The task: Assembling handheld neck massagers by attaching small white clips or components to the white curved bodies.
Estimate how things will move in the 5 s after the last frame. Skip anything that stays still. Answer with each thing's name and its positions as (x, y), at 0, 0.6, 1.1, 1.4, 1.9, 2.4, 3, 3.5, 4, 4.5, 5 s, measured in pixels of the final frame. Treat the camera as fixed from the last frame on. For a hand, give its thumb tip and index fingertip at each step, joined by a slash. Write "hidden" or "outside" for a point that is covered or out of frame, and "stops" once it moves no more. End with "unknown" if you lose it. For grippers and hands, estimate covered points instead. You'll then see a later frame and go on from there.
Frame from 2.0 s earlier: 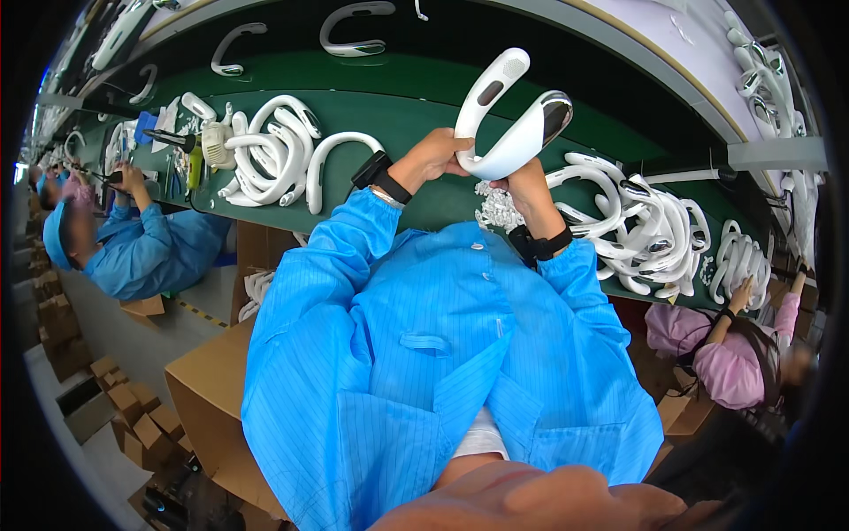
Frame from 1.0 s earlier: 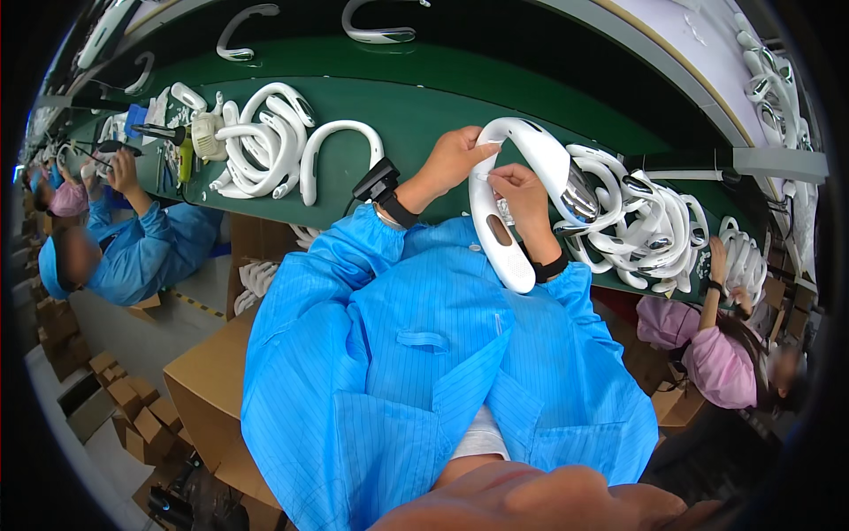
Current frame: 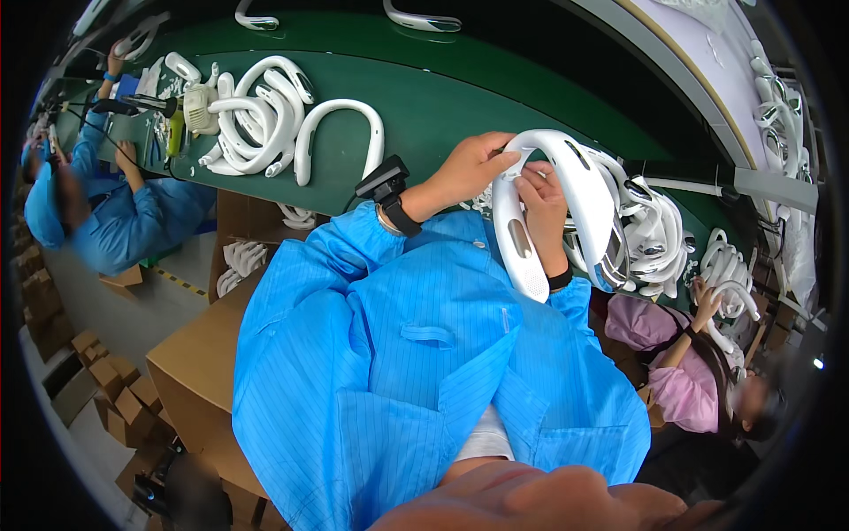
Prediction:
white curved neck massager: (531, 141) (533, 142) (537, 151) (530, 156) (490, 164) (560, 173) (676, 209) (680, 207) (682, 202) (673, 213) (716, 259)
white curved neck massager: (395, 13) (395, 13) (395, 13) (395, 13) (395, 13) (395, 13) (395, 13) (395, 13) (395, 13) (395, 13) (543, 63)
left hand: (518, 160)/(525, 149) (516, 159)/(526, 144) (519, 190)/(527, 153) (514, 182)/(524, 150) (519, 191)/(522, 168) (571, 207)/(576, 191) (668, 240)/(670, 225) (675, 239)/(680, 226) (679, 227)/(676, 214) (650, 217)/(657, 206) (544, 84)/(554, 62)
right hand: (522, 185)/(527, 170) (528, 186)/(532, 171) (539, 171)/(541, 157) (537, 177)/(538, 160) (529, 192)/(538, 161) (567, 247)/(565, 219) (643, 303)/(638, 270) (657, 293)/(644, 260) (665, 281)/(646, 257) (668, 288)/(669, 263) (682, 303)/(670, 279)

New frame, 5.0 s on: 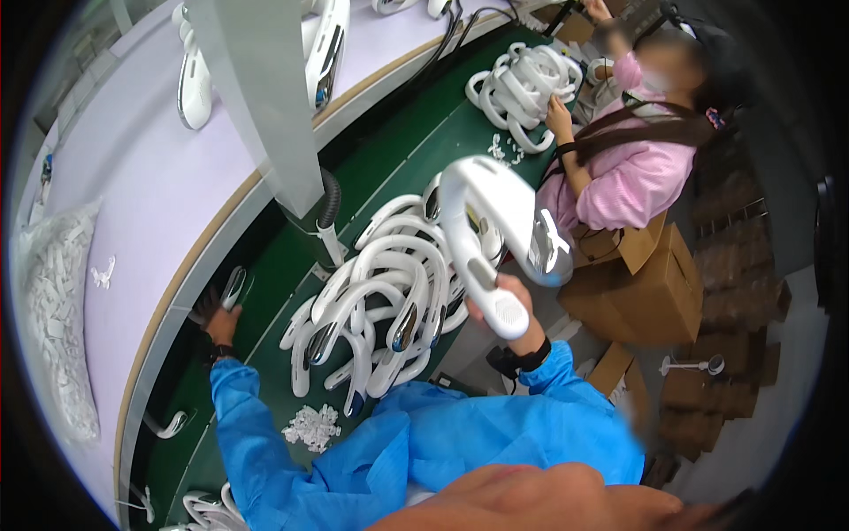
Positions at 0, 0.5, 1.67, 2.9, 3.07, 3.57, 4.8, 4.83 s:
white curved neck massager: (467, 175) (472, 171) (446, 302) (492, 360) (495, 356) (523, 313) (556, 192) (553, 189)
white curved neck massager: (215, 305) (219, 331) (215, 489) (309, 482) stops
white curved neck massager: (154, 427) (154, 427) (154, 427) (196, 389) (195, 390) (187, 387) (152, 400) (154, 403)
left hand: (235, 312)/(215, 294) (249, 325)/(235, 323) (233, 438)/(225, 444) (223, 406)/(210, 407) (222, 408)/(210, 408) (218, 406)/(205, 404) (190, 417)/(168, 414) (199, 421)/(167, 416)
right hand: (503, 274)/(464, 281) (515, 255)/(479, 259) (494, 353)/(451, 358) (517, 381)/(482, 390) (520, 375)/(486, 386) (516, 325)/(495, 333) (537, 226)/(524, 230) (537, 223)/(523, 226)

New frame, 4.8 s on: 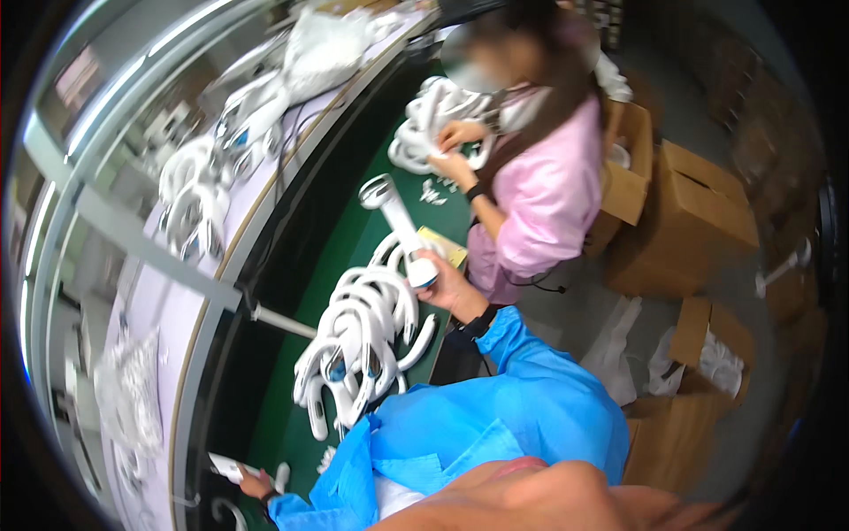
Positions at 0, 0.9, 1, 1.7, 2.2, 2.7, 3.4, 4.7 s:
white curved neck massager: (399, 226) (389, 204) (392, 206) (383, 217) (377, 219) (272, 332) hidden hidden
white curved neck massager: (236, 471) (256, 486) (261, 487) (269, 486) (288, 489) (250, 484) (267, 500) (279, 504)
left hand: (257, 470)/(232, 466) (249, 487)/(261, 492) (250, 486)/(261, 492) (257, 491)/(267, 494) (269, 507)/(278, 506) (266, 482)/(262, 476) (270, 484)/(272, 480) (290, 490)/(284, 479)
right hand: (426, 254)/(416, 263) (407, 236)/(408, 246) (405, 235)/(409, 244) (405, 226)/(417, 231) (411, 205)/(427, 215) (296, 422)/(296, 419) (277, 482)/(275, 483) (303, 475)/(299, 474)

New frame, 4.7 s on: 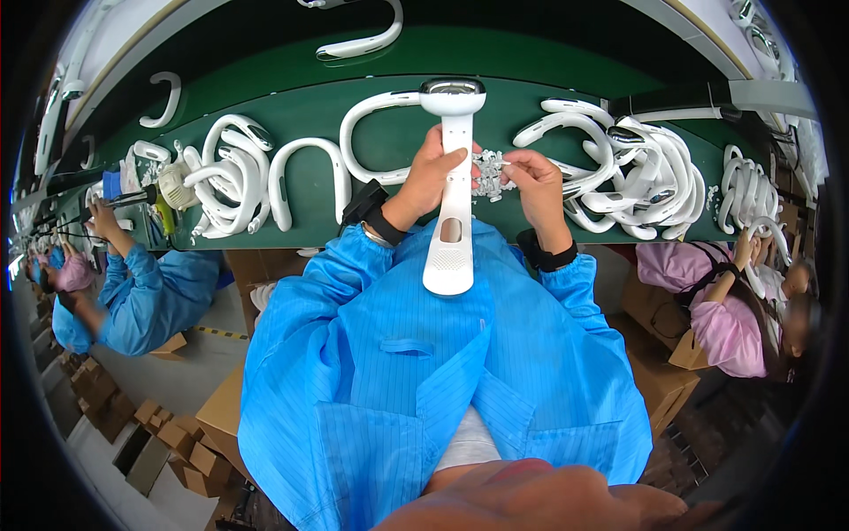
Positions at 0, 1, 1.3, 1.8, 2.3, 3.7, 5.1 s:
white curved neck massager: (456, 166) (483, 137) (494, 114) (503, 109) (505, 114) (504, 104) (716, 180)
small white clip: (504, 163) (492, 175) (481, 179) hidden hidden hidden hidden
left hand: (466, 156)/(460, 129) (484, 155)/(493, 132) (479, 152)/(491, 132) (489, 171)/(498, 139) (495, 184)/(499, 135) (494, 177)/(500, 134) (581, 77)/(572, 67)
right hand: (509, 170)/(506, 163) (506, 179)/(499, 171) (494, 188)/(489, 181) (505, 181)/(511, 165) (511, 191)/(514, 167) (514, 174)/(512, 163) (711, 193)/(710, 191)

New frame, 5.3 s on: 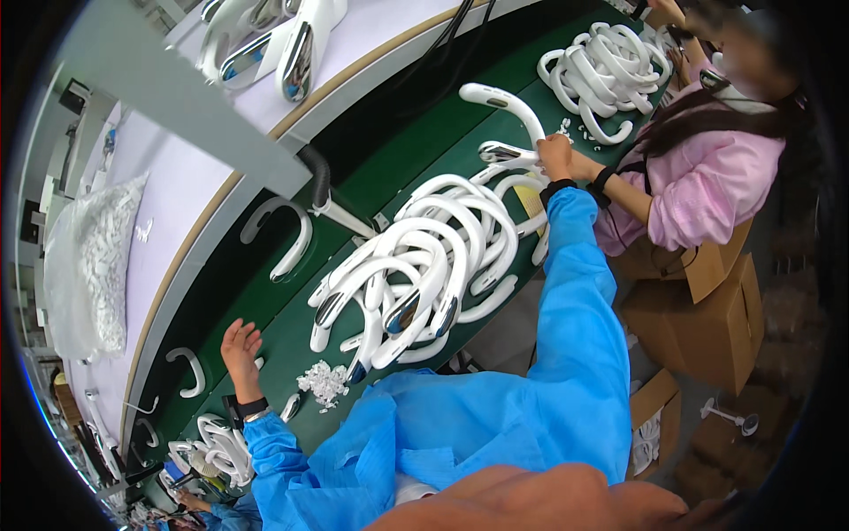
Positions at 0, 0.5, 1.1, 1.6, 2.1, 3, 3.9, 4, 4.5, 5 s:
white curved neck massager: (533, 125) (539, 124) (498, 146) hidden hidden hidden hidden hidden hidden hidden
white curved neck massager: (300, 212) (300, 212) (334, 202) (251, 281) (280, 351) (272, 373) (291, 380) (290, 377) (278, 359) (281, 353)
small white clip: hidden hidden hidden hidden hidden hidden (310, 371) (308, 375) (293, 398) hidden
left hand: (242, 332)/(242, 323) (251, 302)/(251, 298) (323, 243)/(318, 227) (271, 378)/(258, 349) (284, 389)/(286, 372) (285, 388)/(288, 380) (293, 401)/(291, 383) (296, 402)/(290, 383) (293, 414)/(285, 388) (290, 395)/(293, 385)
right hand: (546, 155)/(540, 153) (539, 139)/(545, 139) (491, 218)/(490, 205) (280, 328)/(244, 312) (283, 351)/(276, 329) (337, 355)/(335, 344) (316, 374)/(312, 369) (313, 377)/(310, 374) (295, 397)/(294, 395) (292, 398)/(296, 392)

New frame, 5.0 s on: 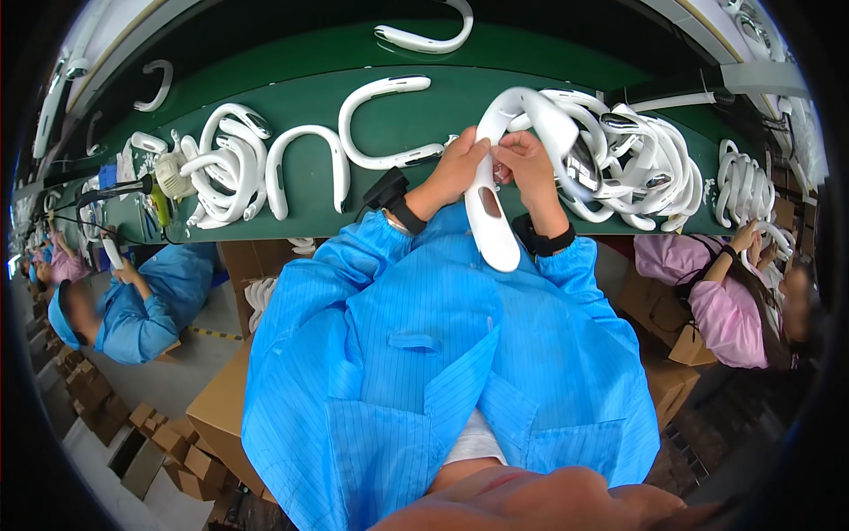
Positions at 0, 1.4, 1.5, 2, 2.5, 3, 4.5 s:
white curved neck massager: (509, 104) (496, 75) (491, 88) (521, 121) (493, 108) (499, 77) (618, 141)
left hand: (490, 147)/(495, 142) (496, 136)/(513, 126) (500, 145)/(519, 130) (515, 160)/(533, 133) (500, 164)/(511, 130) (506, 139)/(515, 120) (637, 168)/(642, 130)
right hand: (496, 152)/(501, 150) (501, 147)/(507, 114) (504, 155)/(519, 115) (524, 170)/(563, 125) (505, 174)/(535, 115) (491, 152)/(509, 102) (676, 152)/(645, 96)

